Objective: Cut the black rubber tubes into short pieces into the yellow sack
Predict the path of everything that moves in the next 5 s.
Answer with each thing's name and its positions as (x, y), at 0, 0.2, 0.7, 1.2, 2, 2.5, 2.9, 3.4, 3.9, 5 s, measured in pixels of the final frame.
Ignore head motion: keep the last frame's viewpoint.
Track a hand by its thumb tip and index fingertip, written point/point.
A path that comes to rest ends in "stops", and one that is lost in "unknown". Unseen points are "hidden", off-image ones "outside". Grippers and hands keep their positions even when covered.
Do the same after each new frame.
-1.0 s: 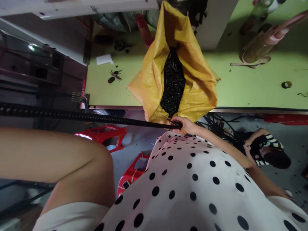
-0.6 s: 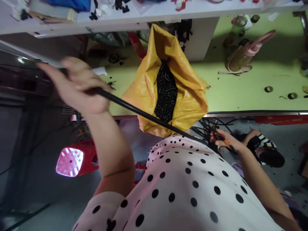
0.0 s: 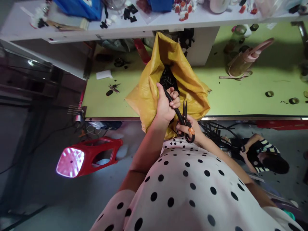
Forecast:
bundle of long black rubber tubes: (177, 111) (173, 110) (176, 113) (179, 121) (181, 119) (165, 129) (162, 128) (162, 134) (163, 135) (158, 131)
black scissors with orange-wrapped handle: (188, 124) (186, 120) (191, 125) (190, 132) (190, 129) (200, 135) (200, 132) (185, 128) (184, 127) (175, 122)
left hand: (159, 76)/(172, 90) (151, 82)/(162, 92) (156, 101)/(160, 103) (171, 109)/(175, 108) (178, 112)/(177, 109) (160, 103)/(162, 109) (163, 106)/(163, 107) (166, 116)/(169, 109) (168, 117)/(170, 112) (161, 115)/(164, 111)
right hand: (175, 126)/(180, 121) (173, 120)/(180, 117) (180, 122)/(185, 119) (179, 130)/(185, 127) (180, 127)/(186, 126) (187, 136)/(194, 127) (191, 141)/(194, 127) (179, 136)/(182, 120) (177, 135)/(182, 122) (169, 126)/(176, 123)

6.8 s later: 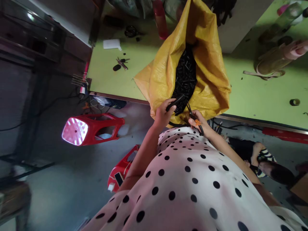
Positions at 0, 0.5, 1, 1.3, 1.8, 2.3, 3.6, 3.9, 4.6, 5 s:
bundle of long black rubber tubes: (171, 123) (173, 124) (170, 124) (172, 125) (172, 124) (175, 122) (173, 123) (171, 122) (175, 121) (177, 121)
black scissors with orange-wrapped handle: (194, 119) (191, 117) (188, 118) (189, 116) (192, 110) (199, 114) (191, 119) (189, 118) (198, 117) (196, 115)
left hand: (175, 106)/(175, 100) (179, 108)/(181, 104) (175, 107)/(178, 103) (178, 109)/(181, 105) (179, 109)/(180, 105) (180, 105)/(180, 104) (177, 109)/(180, 105) (175, 107)/(177, 103) unknown
right hand: (186, 121)/(190, 117) (183, 119)/(188, 117) (179, 118)/(188, 119) (181, 116)/(186, 117) (181, 112)/(186, 109) (186, 120)/(195, 108) (181, 119)/(191, 120) (178, 118)/(189, 120) (186, 122)/(193, 114) (184, 119)/(191, 112)

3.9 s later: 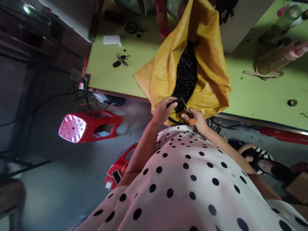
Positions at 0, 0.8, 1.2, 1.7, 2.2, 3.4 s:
bundle of long black rubber tubes: (171, 119) (176, 118) (177, 118) (175, 118) (179, 114) (177, 118)
black scissors with orange-wrapped handle: (190, 116) (198, 114) (196, 112) (193, 114) (198, 102) (193, 116)
right hand: (179, 115)/(189, 117) (186, 119)/(194, 111) (185, 117)/(192, 110) (182, 112)/(190, 113) (186, 103)/(190, 103) (183, 115)/(193, 114)

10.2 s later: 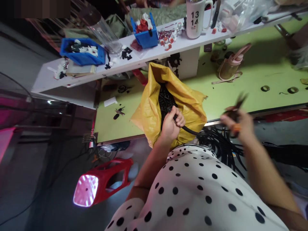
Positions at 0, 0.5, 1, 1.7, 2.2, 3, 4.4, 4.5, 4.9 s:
bundle of long black rubber tubes: (187, 129) (174, 139) (172, 135) (170, 147) (168, 148) (166, 149) (166, 144) stops
black scissors with orange-wrapped handle: hidden (190, 139) (201, 126) (207, 138) (196, 137) (186, 138) (177, 130) stops
left hand: (173, 100)/(177, 114) (150, 108)/(156, 123) (149, 112)/(156, 116) (155, 123)/(158, 126) (155, 124)/(158, 127) (164, 129)/(165, 124) stops

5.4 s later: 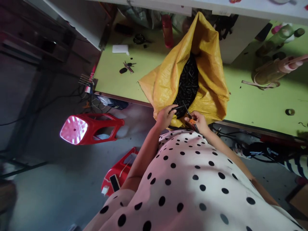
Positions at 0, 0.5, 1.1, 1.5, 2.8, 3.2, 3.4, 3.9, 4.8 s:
bundle of long black rubber tubes: (172, 125) (172, 126) (173, 126) (173, 127) (175, 126) (175, 126) (175, 126) (174, 126) (176, 115)
right hand: (183, 119)/(192, 120) (185, 123)/(189, 119) (182, 119)/(188, 119) (181, 121)/(190, 121) (192, 122)/(189, 118) (186, 122)/(187, 119) (184, 122)/(186, 118) (183, 120)/(187, 122) (179, 120)/(181, 113)

